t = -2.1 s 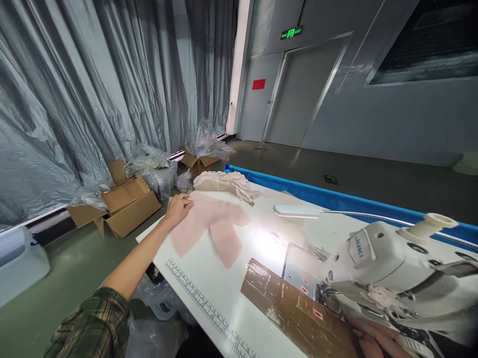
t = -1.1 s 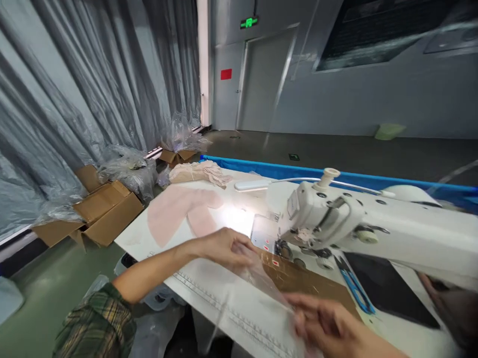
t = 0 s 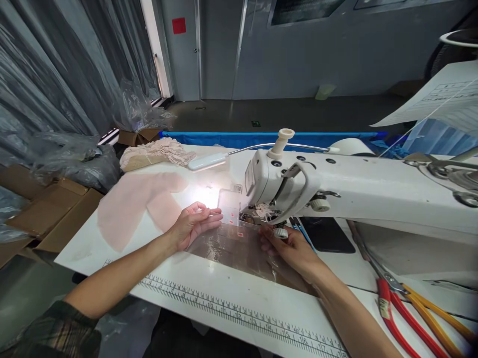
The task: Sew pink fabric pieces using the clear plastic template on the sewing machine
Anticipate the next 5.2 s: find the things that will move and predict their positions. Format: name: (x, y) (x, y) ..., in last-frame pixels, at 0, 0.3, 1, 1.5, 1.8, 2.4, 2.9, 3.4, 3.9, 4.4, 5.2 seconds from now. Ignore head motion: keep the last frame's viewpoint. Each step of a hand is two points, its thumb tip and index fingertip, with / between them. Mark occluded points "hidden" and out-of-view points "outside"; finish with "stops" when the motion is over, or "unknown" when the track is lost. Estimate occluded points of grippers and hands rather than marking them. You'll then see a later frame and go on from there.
sheer pink fabric piece: (235, 244) (231, 241) (221, 251) (219, 246) (226, 248) (222, 249) (222, 249) (223, 249) (224, 249) (230, 247) (228, 232)
left hand: (214, 210)/(207, 213) (211, 216)/(211, 206) (217, 238)/(221, 221) (216, 241)/(214, 215) (223, 260)/(228, 255) (212, 285)/(215, 292) (214, 293)/(221, 299) (219, 290)/(224, 293) (219, 294)/(223, 295) (228, 264)/(234, 254) (236, 232)/(237, 221)
right hand: (258, 227)/(262, 238) (255, 249)/(260, 241) (233, 244)/(224, 233) (246, 256)/(229, 243) (248, 244)/(233, 233) (251, 251)/(236, 240) (253, 251)/(237, 240) (256, 256)/(238, 247) (258, 257)/(238, 248) (256, 264)/(236, 257) (251, 252)/(238, 241)

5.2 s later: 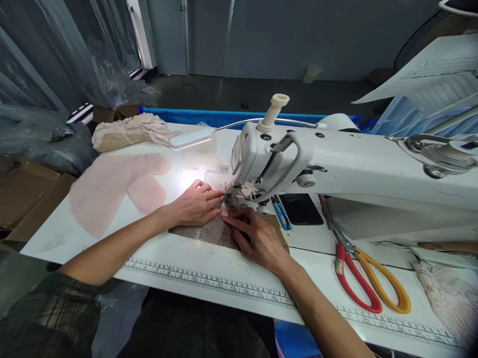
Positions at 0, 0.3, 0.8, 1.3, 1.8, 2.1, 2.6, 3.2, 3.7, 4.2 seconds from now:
left hand: (220, 210)/(222, 200) (220, 212)/(224, 201) (222, 213)/(223, 201) (222, 218)/(218, 219) (218, 225)/(219, 216) (222, 223)/(215, 222) (221, 233)/(213, 231) (218, 230)/(216, 230) (218, 225)/(217, 230) (220, 225)/(217, 228)
right hand: (234, 228)/(222, 218) (234, 228)/(222, 219) (235, 228)/(222, 219) (235, 228)/(223, 219) (235, 227)/(224, 216) (234, 225)/(224, 211) (234, 225)/(224, 214) (242, 218)/(230, 209) (249, 214)/(236, 214) (232, 234)/(225, 226)

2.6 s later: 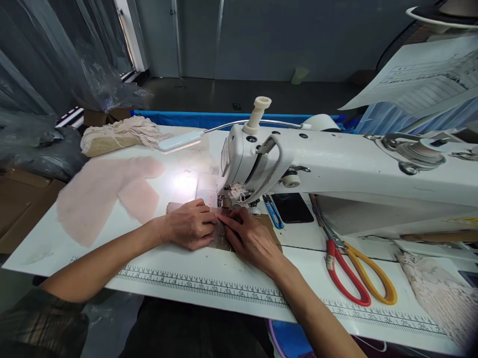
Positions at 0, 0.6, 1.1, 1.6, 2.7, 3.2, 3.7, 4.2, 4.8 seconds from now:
sheer pink fabric piece: (210, 207) (212, 206) (213, 208) (211, 210) (209, 207) (208, 204) (206, 194) (207, 192) (207, 187)
left hand: (214, 235)/(207, 233) (212, 232)/(210, 232) (211, 227)/(210, 233) (213, 227)/(210, 230) (211, 229)/(208, 232) (210, 231)/(207, 233) (205, 238)/(211, 232) (209, 235)/(214, 223) (210, 227)/(213, 213)
right hand: (227, 227)/(217, 216) (235, 219)/(224, 210) (242, 214)/(230, 215) (225, 235)/(218, 228) (229, 223)/(217, 213) (229, 226)/(215, 219) (229, 225)/(217, 216) (226, 222)/(219, 209) (227, 223)/(219, 211)

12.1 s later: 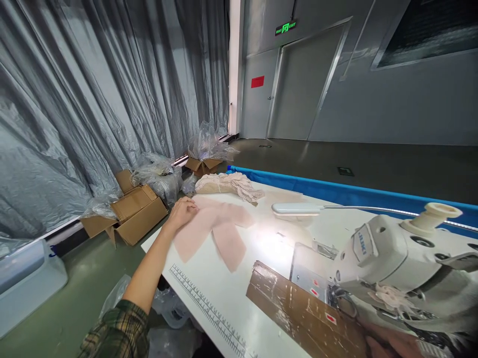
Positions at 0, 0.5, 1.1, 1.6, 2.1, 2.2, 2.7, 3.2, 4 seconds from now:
sheer pink fabric piece: (196, 224) (223, 247) (253, 280) outside outside outside (324, 339) (313, 334) (323, 350)
left hand: (196, 210)/(197, 212) (209, 238)/(214, 237) (205, 225)/(204, 221) (317, 316)/(339, 312) outside outside (293, 269)/(279, 271) (296, 273)/(279, 271) (287, 282)/(283, 279)

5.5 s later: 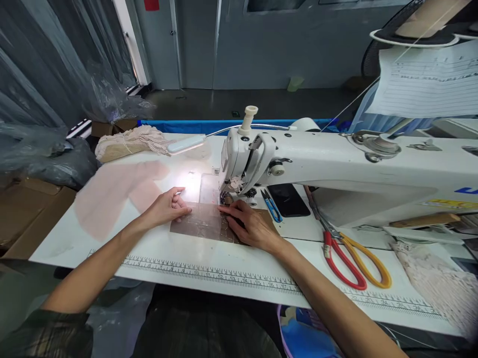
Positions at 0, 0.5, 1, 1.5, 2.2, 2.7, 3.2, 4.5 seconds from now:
sheer pink fabric piece: (205, 224) (205, 224) (205, 222) (210, 206) (210, 207) (209, 206) (210, 206) (214, 200)
left hand: (194, 210)/(186, 190) (194, 207)/(185, 189) (191, 197)/(187, 183) (217, 209)/(213, 203) (217, 211)/(220, 199) (218, 210)/(220, 200) (218, 207)/(218, 198) (221, 210)/(218, 197)
right hand: (228, 219)/(217, 209) (230, 221)/(217, 214) (231, 231)/(216, 226) (230, 224)/(218, 216) (229, 224)/(218, 217) (229, 223)/(217, 216) (229, 221)/(219, 212) (245, 207)/(237, 207)

